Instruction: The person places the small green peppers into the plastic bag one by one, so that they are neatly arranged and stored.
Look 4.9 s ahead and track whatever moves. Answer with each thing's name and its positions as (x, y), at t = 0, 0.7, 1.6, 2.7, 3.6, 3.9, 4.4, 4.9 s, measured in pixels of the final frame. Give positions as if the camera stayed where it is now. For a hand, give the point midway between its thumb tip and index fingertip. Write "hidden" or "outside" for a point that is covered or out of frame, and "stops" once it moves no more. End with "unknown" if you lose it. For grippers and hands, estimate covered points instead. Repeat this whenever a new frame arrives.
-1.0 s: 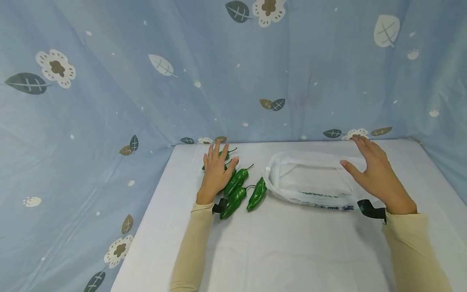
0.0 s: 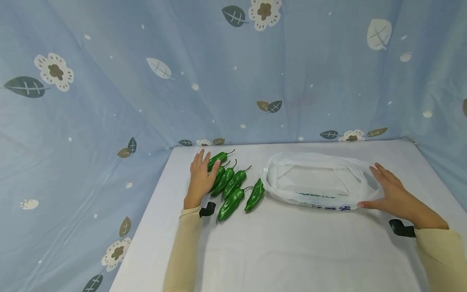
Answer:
left hand: (212, 157) (204, 159) (201, 158) (206, 166) (206, 167) (206, 165) (211, 162) (220, 161)
right hand: (367, 186) (354, 188) unknown

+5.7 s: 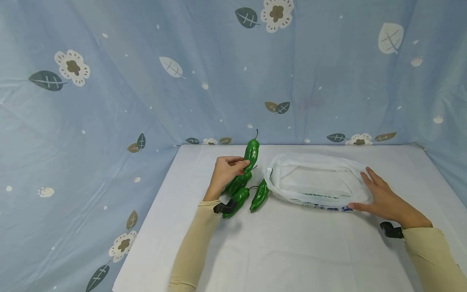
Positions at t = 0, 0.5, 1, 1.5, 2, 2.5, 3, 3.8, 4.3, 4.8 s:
small green pepper: (251, 154) (266, 156) (280, 160) (292, 164) (305, 167) (315, 171) (324, 173) (337, 180) (342, 185) (343, 186)
left hand: (246, 160) (262, 162) (276, 165) (289, 169) (302, 172) (314, 176) (323, 178) (337, 186) (341, 190) (342, 191)

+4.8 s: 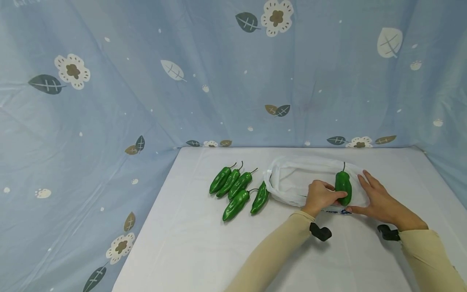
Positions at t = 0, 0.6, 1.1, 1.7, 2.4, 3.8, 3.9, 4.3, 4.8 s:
left hand: (343, 193) (344, 195) (343, 197) (344, 200) (336, 191) (236, 153) (229, 153) (213, 155) (208, 164)

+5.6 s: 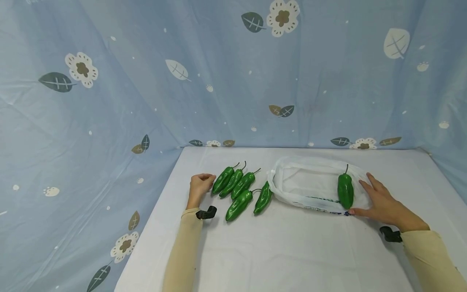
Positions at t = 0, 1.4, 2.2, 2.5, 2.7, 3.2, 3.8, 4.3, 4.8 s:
small green pepper: (223, 180) (221, 181) (222, 176) (225, 175) (227, 175) (232, 173) (240, 169) (248, 167) (258, 166)
left hand: (212, 177) (213, 184) (214, 179) (218, 178) (219, 178) (225, 176) (234, 173) (242, 171) (252, 169)

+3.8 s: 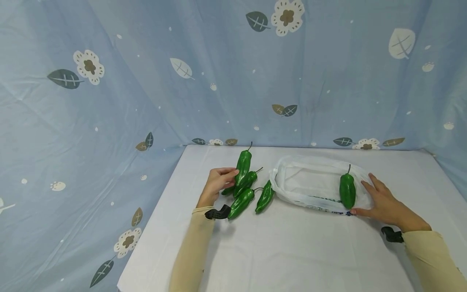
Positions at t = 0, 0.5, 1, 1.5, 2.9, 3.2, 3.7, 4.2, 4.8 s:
small green pepper: (243, 167) (251, 165) (261, 164) (274, 164) (306, 170) (312, 172) (318, 174) (324, 176) (328, 180)
left hand: (236, 171) (244, 169) (255, 168) (268, 168) (303, 175) (308, 176) (315, 178) (321, 180) (325, 185)

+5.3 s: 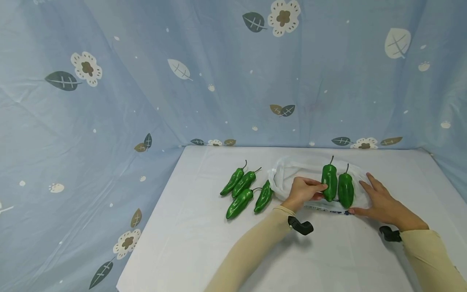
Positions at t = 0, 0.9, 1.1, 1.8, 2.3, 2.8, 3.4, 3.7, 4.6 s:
small green pepper: (329, 182) (332, 187) (332, 188) (332, 190) stops
left hand: (327, 188) (329, 191) (330, 193) (330, 194) (331, 195) (332, 196) (333, 196) (333, 191) (297, 169)

